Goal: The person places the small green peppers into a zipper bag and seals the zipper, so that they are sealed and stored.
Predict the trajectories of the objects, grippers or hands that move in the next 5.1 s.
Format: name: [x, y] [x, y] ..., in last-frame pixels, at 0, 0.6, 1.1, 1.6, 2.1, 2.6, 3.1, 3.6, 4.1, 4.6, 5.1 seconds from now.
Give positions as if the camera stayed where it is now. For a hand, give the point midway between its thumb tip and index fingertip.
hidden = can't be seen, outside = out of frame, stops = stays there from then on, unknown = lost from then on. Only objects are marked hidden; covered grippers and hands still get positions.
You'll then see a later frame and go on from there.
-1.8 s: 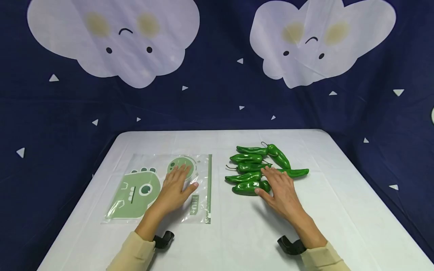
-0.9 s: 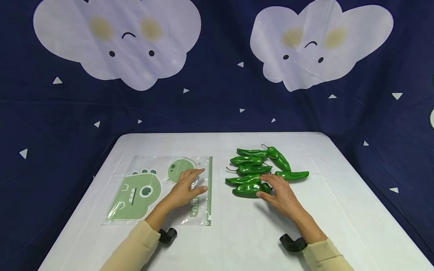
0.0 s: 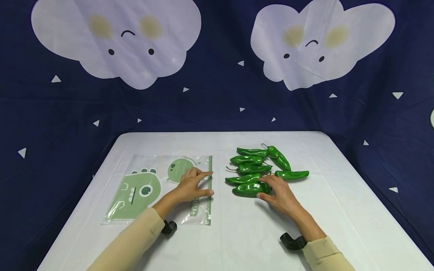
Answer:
left hand: [213, 182] [216, 183] [217, 186] [213, 184] [211, 184] [211, 186] [210, 182] [208, 179] stops
right hand: [259, 188] [259, 188] [259, 189] [260, 189] [262, 190] [263, 190] [263, 191] [264, 191] [265, 193] [269, 195] [270, 188]

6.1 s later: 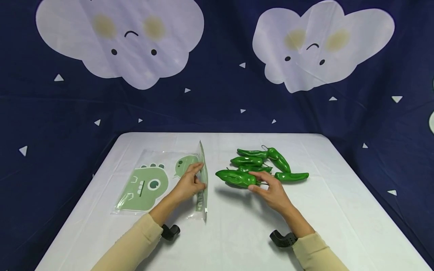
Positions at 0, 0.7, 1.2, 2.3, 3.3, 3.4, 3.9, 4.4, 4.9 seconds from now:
plump green pepper: [237, 178] [227, 177] [224, 176] [227, 178] [212, 176] [211, 176] [205, 176] [202, 177] [200, 177]
left hand: [205, 175] [205, 174] [207, 174] [196, 169] stops
right hand: [250, 180] [240, 178] [237, 177] [238, 178] [223, 177] [222, 176] [216, 176] [211, 176] [216, 173]

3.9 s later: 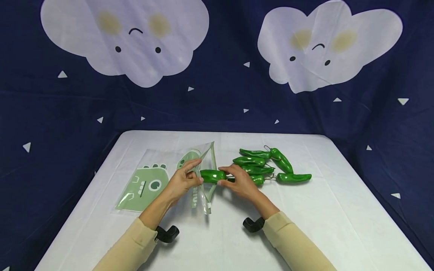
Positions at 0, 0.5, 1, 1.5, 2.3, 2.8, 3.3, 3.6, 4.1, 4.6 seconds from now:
slender green pepper: [254, 180] [254, 180] [254, 180] [254, 180] [250, 180] [252, 180] [253, 180] [253, 180] [253, 179] [244, 181]
right hand: [219, 176] [214, 176] [219, 173] [239, 174] [255, 177] [259, 180] [262, 183] [262, 183] [263, 182] [255, 184]

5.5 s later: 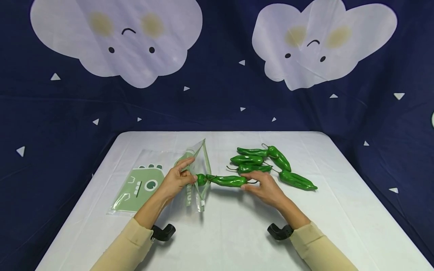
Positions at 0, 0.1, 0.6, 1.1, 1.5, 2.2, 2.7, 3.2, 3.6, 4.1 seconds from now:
slender green pepper: [228, 181] [227, 181] [220, 180] [211, 179] [206, 178] [203, 175] [201, 177] [197, 179] stops
right hand: [242, 181] [241, 181] [234, 180] [223, 178] [217, 178] [210, 175] [211, 172] [226, 175] [244, 175] [269, 173]

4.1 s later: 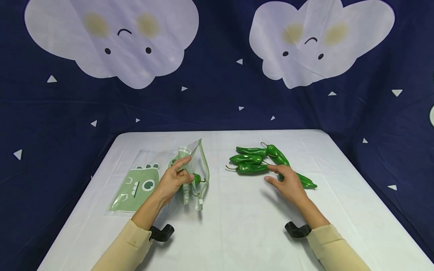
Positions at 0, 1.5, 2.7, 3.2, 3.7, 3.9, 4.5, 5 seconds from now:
long green pepper: [301, 181] [296, 179] [295, 181] [282, 182] [267, 181] [259, 179] [240, 176] [232, 175]
right hand: [268, 172] [304, 179] [305, 181] [292, 182] [275, 180] [268, 178] [247, 174] [238, 173]

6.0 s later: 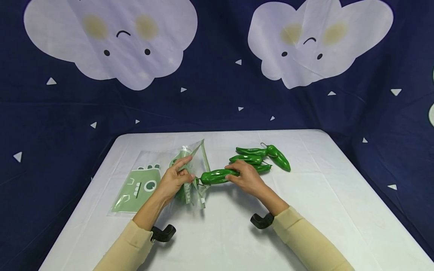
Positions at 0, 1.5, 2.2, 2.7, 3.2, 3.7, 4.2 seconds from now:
long green pepper: [220, 177] [200, 180] stops
green pepper with curved stem: [260, 169] [260, 169] [260, 169] [260, 169] [251, 168] stops
right hand: [225, 173] [202, 178] [211, 175] [231, 168] [250, 164] [257, 166] [262, 171]

